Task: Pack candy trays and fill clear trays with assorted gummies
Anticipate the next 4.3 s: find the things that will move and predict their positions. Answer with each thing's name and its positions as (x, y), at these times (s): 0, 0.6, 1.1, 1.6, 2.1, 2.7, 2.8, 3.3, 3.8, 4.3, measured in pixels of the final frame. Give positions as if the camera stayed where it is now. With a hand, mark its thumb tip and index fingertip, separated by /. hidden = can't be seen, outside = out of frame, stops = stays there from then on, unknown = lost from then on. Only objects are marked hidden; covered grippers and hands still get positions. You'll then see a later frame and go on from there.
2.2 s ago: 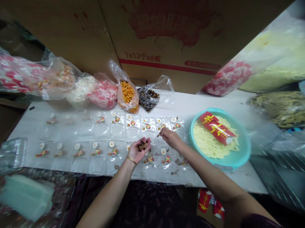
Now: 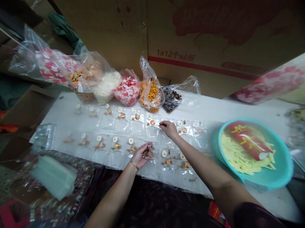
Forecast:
handful of brown cola gummies: (145, 153) (137, 155) (138, 155) (139, 157) (139, 157) (138, 157) (139, 157) (131, 158) hidden hidden
left hand: (148, 146)/(151, 143) (138, 147)/(141, 145) (141, 148)/(143, 145) (141, 149)/(143, 147) (141, 149)/(143, 147) (141, 149)/(143, 147) (141, 149)/(143, 147) (133, 150)/(135, 148) (148, 169)/(148, 164) (136, 167)/(138, 162)
right hand: (159, 126)/(157, 126) (154, 115)/(154, 116) (171, 121)/(169, 120) (172, 119)/(170, 119) (169, 121)/(168, 122) (172, 119)/(169, 118) (165, 120)/(163, 119) (154, 113)/(153, 114) (146, 169)/(141, 169) (143, 155)/(141, 155)

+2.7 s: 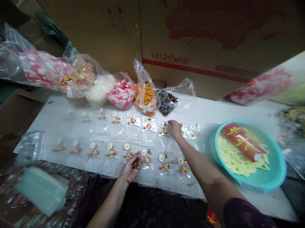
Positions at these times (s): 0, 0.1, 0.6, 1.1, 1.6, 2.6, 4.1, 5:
handful of brown cola gummies: (135, 164) (136, 164) (128, 165) hidden hidden hidden (93, 162) (91, 161)
left hand: (138, 155)/(140, 152) (138, 155)/(140, 152) (130, 157)/(132, 154) (145, 177)/(146, 171) (133, 175)/(135, 170) (97, 171)/(104, 156) (95, 157)/(99, 150) (95, 156)/(96, 152)
right hand: (169, 123)/(167, 122) (163, 123)/(160, 122) (151, 117)/(150, 117) (144, 177)/(138, 177) (140, 161)/(138, 162) (100, 166)/(96, 166) (96, 157)/(95, 156) (136, 113)/(135, 114)

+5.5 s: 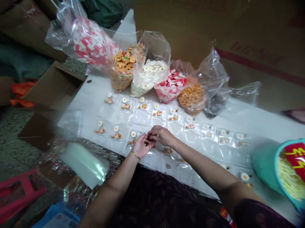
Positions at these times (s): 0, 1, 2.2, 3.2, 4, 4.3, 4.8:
handful of brown cola gummies: (147, 142) (139, 145) (128, 146) (124, 167) (120, 159) (112, 165) (108, 154)
left hand: (146, 134)/(150, 134) (142, 139)/(142, 135) (129, 140)/(130, 136) (126, 161)/(127, 153) (120, 150)/(122, 148) (112, 156)/(114, 153) (98, 148)/(109, 142)
right hand: (153, 134)/(150, 133) (168, 111)/(164, 109) (145, 106)/(142, 105) (139, 132)/(140, 134) (121, 148)/(121, 149) (123, 130)/(121, 130) (114, 143)/(109, 141)

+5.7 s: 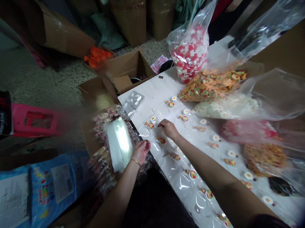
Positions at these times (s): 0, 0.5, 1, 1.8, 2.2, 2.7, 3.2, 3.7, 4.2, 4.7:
left hand: (147, 141)/(146, 141) (149, 145)/(147, 144) (156, 146)/(156, 145) (158, 153)/(160, 151) (183, 163)/(185, 161) (190, 183)/(187, 181) (180, 169)/(178, 168) (146, 158)/(147, 156) (141, 157)/(141, 155) (141, 156)/(141, 154)
right hand: (160, 129)/(156, 129) (155, 135)/(152, 134) (193, 117)/(191, 116) (235, 170)/(228, 167) outside unknown

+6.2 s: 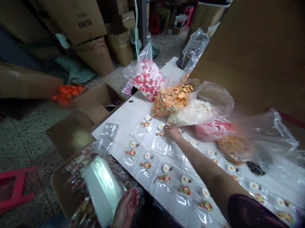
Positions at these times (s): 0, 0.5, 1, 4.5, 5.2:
left hand: (133, 191)/(133, 189) (136, 187)/(135, 181) unknown
right hand: (169, 130)/(164, 129) (285, 142)/(280, 136) outside (223, 125)/(221, 120) (229, 174)/(229, 158)

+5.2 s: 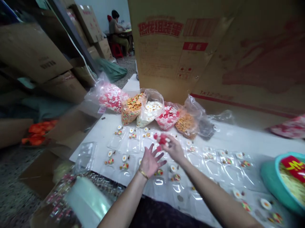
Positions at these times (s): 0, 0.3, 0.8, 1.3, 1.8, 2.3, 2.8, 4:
handful of red and white gummies: (161, 139) (150, 165) (176, 175) (220, 191) (227, 201) (233, 204) (236, 204) (236, 202)
red and white gummy: hidden hidden hidden hidden (293, 222) (282, 216) hidden outside
left hand: (145, 148)/(153, 145) (150, 155)/(155, 155) (175, 166)/(178, 166) (216, 179)/(223, 179) (224, 186)/(229, 185) (229, 188)/(234, 189) stops
right hand: (163, 143)/(162, 133) (154, 176)/(150, 159) (190, 186)/(186, 177) (258, 216)/(250, 209) (304, 227)/outside (298, 227)/(289, 212) (291, 221)/(282, 210) outside

